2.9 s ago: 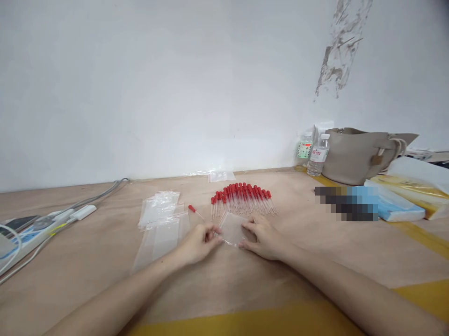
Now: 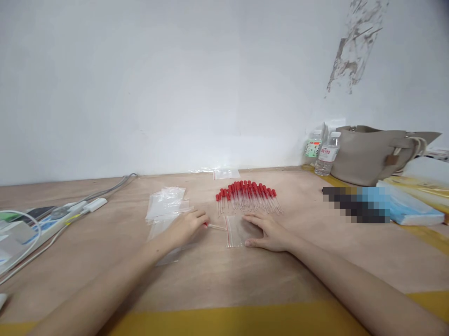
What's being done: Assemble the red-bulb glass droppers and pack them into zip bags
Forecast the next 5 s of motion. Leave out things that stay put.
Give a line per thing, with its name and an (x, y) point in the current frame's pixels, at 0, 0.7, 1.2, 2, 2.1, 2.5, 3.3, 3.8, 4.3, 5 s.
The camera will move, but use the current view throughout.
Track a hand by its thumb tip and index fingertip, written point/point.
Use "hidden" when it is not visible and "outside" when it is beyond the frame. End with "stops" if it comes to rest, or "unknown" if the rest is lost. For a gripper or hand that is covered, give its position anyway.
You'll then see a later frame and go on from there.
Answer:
red-bulb glass dropper: (215, 227) (237, 231) (243, 233) stops
red-bulb glass dropper: (217, 204) (217, 204) (217, 204) (217, 204) (217, 204) (221, 200) (200, 213) (211, 221) (230, 230) (236, 231)
left hand: (206, 224)/(207, 228) (229, 234)/(229, 231) (234, 237)/(232, 235) (211, 206)/(210, 209) (214, 202)/(212, 204) (220, 197)/(217, 198) (198, 208)/(193, 204) (210, 219)/(204, 216) (223, 230)/(222, 221) unknown
right hand: (249, 247)/(242, 218) (257, 244)/(246, 213) (256, 251)/(245, 219) (260, 246)/(252, 224) (257, 247)/(250, 225) (257, 247)/(248, 225) (257, 247)/(249, 225) (257, 250)/(247, 227) (257, 252)/(247, 225) (258, 249)/(248, 224)

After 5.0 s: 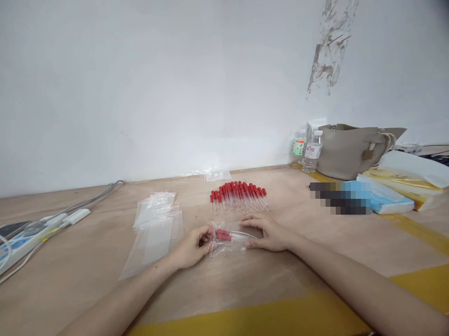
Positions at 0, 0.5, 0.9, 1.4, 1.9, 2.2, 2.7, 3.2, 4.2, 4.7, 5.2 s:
clear zip bag: (233, 239) (228, 239) (227, 239) (227, 240) (228, 240) (228, 240) (228, 237) (228, 237) (225, 237) stops
red-bulb glass dropper: (212, 205) (212, 205) (212, 201) (190, 218) (196, 233) (184, 230) (211, 242) (217, 244) (222, 245) stops

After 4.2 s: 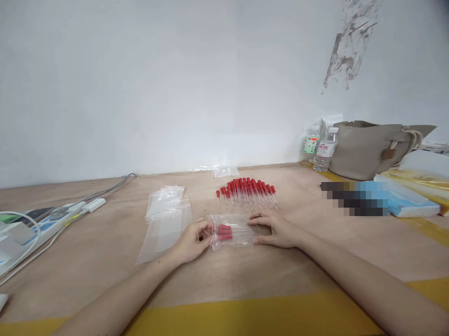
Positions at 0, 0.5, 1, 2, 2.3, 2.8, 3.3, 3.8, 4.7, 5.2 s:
red-bulb glass dropper: (219, 201) (219, 201) (218, 192) (199, 215) (201, 217) (216, 224) (224, 225) (225, 223) (230, 220) (233, 221)
left hand: (218, 235)/(218, 234) (208, 206)/(207, 207) (217, 190)/(215, 186) (198, 216)/(191, 212) (201, 217)/(194, 217) (207, 227)/(209, 221) (212, 231)/(210, 219) (210, 224)/(212, 216) (212, 233)/(219, 222) (216, 232)/(223, 234)
right hand: (257, 244)/(247, 225) (255, 241)/(246, 226) (256, 241)/(246, 227) (255, 240)/(246, 227) (256, 240)/(246, 228) (255, 235)/(250, 227) (252, 236)/(247, 230) (253, 236)/(244, 221) (257, 235)/(250, 221) (255, 238)/(247, 221)

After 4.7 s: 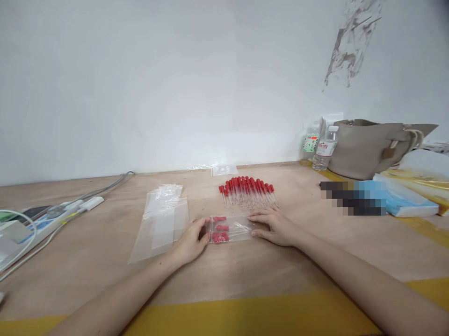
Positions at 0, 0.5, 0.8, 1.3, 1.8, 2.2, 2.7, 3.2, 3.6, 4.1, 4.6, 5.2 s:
red-bulb glass dropper: (223, 195) (223, 195) (223, 195) (222, 193) (207, 187) (189, 217) (203, 220) (222, 218) (230, 219) (229, 218) (229, 218) (225, 218)
left hand: (210, 233)/(217, 221) (213, 231)/(221, 234) (205, 218)/(207, 216) (223, 187)/(224, 186) (208, 183)/(205, 183) (179, 211)/(174, 208) (197, 219)/(192, 217) (215, 218)/(211, 215) (218, 216)/(217, 221) (218, 220)/(215, 223) (223, 219)/(215, 218) (218, 219)/(212, 214)

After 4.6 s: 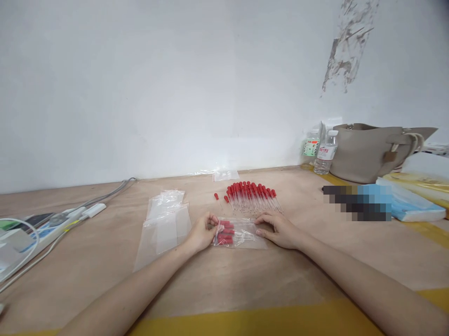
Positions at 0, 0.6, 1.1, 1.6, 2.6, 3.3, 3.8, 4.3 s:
clear zip bag: (237, 233) (236, 233) (238, 232) (236, 232) (244, 234) (305, 249) (284, 193) (285, 195)
clear zip bag: hidden hidden hidden hidden (174, 238) (172, 228) (180, 229) (232, 243)
left hand: (225, 225)/(217, 224) (221, 225)/(214, 220) (227, 228)/(230, 223) (221, 230)/(219, 221) (193, 218)/(191, 219) (184, 241)/(180, 245) (183, 239)/(190, 240) (228, 256)/(235, 232)
right hand: (258, 232)/(255, 225) (258, 233)/(254, 224) (258, 237)/(252, 223) (258, 243)/(252, 228) (207, 262)/(215, 247) (298, 277)/(296, 279) (283, 204)/(280, 203) (261, 213)/(258, 212)

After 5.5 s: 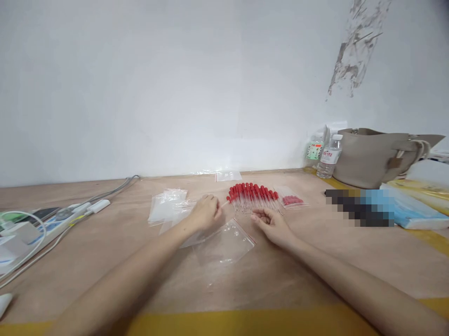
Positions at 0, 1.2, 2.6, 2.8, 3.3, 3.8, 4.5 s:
clear zip bag: (224, 247) (233, 243) (245, 244) (245, 241) (244, 242) (237, 245) (243, 242)
red-bulb glass dropper: (222, 211) (248, 231) (247, 247) (245, 245) stops
red-bulb glass dropper: (232, 205) (232, 205) (232, 205) (232, 205) (230, 200) (246, 205) (275, 213)
left hand: (221, 209)/(218, 212) (229, 260)/(239, 233) (230, 255)/(238, 238) (229, 254)/(236, 238) (226, 254)/(235, 240) stops
right hand: (251, 217)/(251, 214) (258, 228)/(255, 223) (255, 232)/(262, 238) (257, 231)/(261, 229) (231, 203)/(232, 203) (217, 202)/(222, 201) (276, 199)/(277, 194)

